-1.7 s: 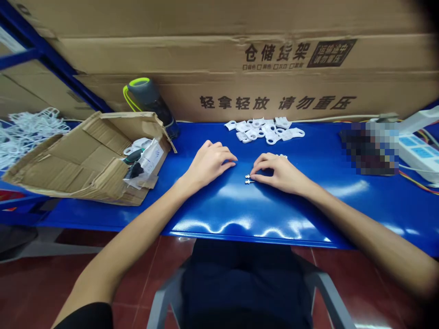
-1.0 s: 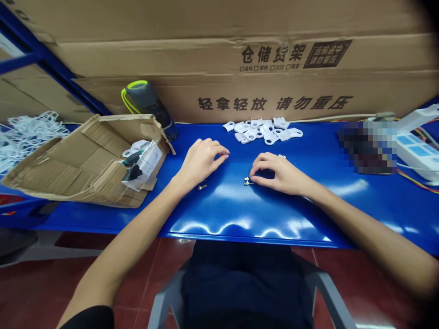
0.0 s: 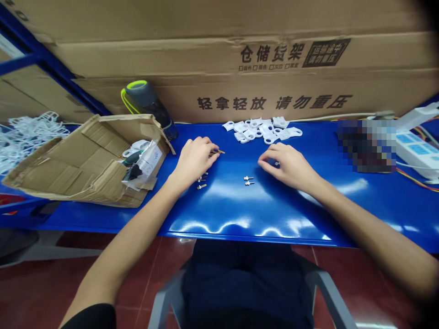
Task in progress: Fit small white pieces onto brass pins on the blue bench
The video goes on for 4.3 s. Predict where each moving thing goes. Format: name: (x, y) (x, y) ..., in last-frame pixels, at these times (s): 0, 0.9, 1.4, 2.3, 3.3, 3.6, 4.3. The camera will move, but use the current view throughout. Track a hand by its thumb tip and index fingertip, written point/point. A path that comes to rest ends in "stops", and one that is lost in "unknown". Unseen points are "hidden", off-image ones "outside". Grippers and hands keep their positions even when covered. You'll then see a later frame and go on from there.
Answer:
brass pin: (221, 152) (234, 160) (238, 160) (248, 160) (248, 162) (250, 164) (248, 167)
small white ring: hidden hidden (265, 160) (252, 160) (250, 161) (250, 164) (247, 166)
left hand: (219, 153)/(219, 151) (233, 158)/(232, 159) (235, 159)/(233, 161) (245, 162)/(242, 159) (246, 164)/(244, 161) (248, 165)/(246, 163) (246, 168)/(244, 166)
right hand: (261, 163)/(259, 166) (277, 155)/(277, 154) (268, 161)/(267, 162) (253, 164)/(252, 161) (256, 164)/(249, 164) (252, 166)/(249, 164) (251, 168)/(250, 170)

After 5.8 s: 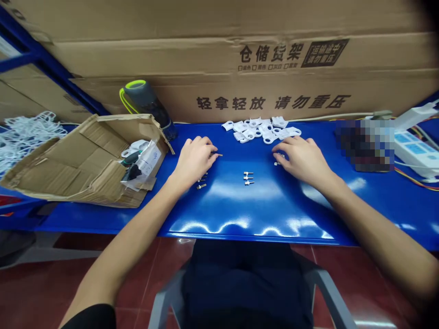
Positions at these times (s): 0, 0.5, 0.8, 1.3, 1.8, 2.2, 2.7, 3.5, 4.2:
brass pin: (219, 154) (229, 159) (235, 162) (248, 162) (249, 160) (249, 159) (248, 158) (250, 163) (247, 168)
small white ring: hidden (276, 164) (275, 164) (254, 163) (254, 161) (255, 160) (254, 160) (251, 164) (246, 168)
left hand: (220, 152)/(217, 153) (227, 158)/(225, 160) (234, 161)/(233, 162) (244, 164)/(244, 162) (245, 162)/(245, 160) (245, 160)/(244, 159) (245, 157)/(243, 159) (253, 162)/(250, 165) (244, 168)/(241, 169)
right hand: (275, 154)/(273, 155) (278, 163)/(275, 163) (276, 163)/(275, 165) (255, 166)/(253, 164) (255, 163)/(254, 159) (256, 164)/(254, 160) (255, 164)/(255, 160) (255, 166)/(249, 165) (251, 167)/(250, 170)

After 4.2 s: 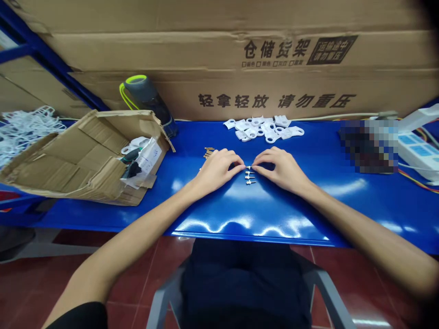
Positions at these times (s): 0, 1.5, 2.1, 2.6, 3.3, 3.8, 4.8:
left hand: (246, 167)/(243, 168) (237, 198)/(235, 177) (239, 198)/(237, 175) (239, 198)/(237, 175) (235, 198)/(235, 169) (205, 181)/(198, 155) (216, 166)/(213, 165)
right hand: (253, 167)/(252, 169) (265, 200)/(265, 172) (263, 201)/(263, 173) (262, 201)/(264, 173) (252, 200)/(261, 163) (204, 198)/(207, 171) (290, 141)/(282, 134)

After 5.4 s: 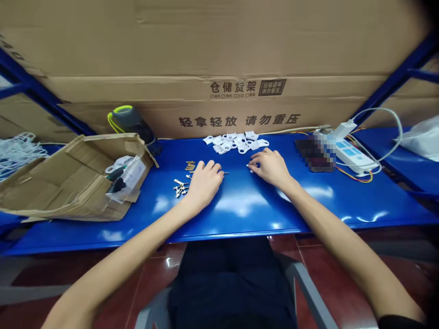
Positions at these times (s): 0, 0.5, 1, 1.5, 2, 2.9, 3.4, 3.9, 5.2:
small white ring: (248, 165) (245, 168) (238, 171) (235, 170) (235, 174) (235, 174) (234, 172) (233, 171) (232, 175)
right hand: (250, 164)/(249, 166) (246, 166)/(246, 169) (241, 172)/(240, 174) (236, 171)/(233, 171) (259, 151)/(262, 143) (261, 152)/(264, 142) (236, 176)/(234, 173) (235, 173)/(236, 173) (234, 175)/(234, 177)

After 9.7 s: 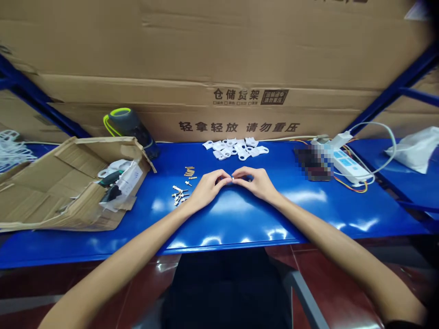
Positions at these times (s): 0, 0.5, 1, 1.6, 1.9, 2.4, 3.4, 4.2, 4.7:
brass pin: (232, 179) (232, 180) (230, 182) (227, 188) stops
small white ring: (233, 179) (232, 180) (230, 182) (226, 188) stops
brass pin: hidden hidden hidden hidden hidden hidden (211, 182) (222, 185) (220, 177)
left hand: (232, 179)/(232, 182) (232, 180)/(230, 184) (229, 182)/(226, 185) (226, 177)/(219, 180) (210, 165)/(207, 167) (186, 171)/(184, 173) (212, 182)/(210, 182) (219, 187)/(220, 183) (216, 180)/(216, 178)
right hand: (233, 180)/(231, 179) (235, 181)/(232, 182) (231, 183)/(231, 184) (228, 189)/(228, 190) (227, 192)/(229, 192) (234, 181)/(232, 182) (246, 179)/(243, 177) (228, 188)/(226, 189) (251, 179)/(248, 179)

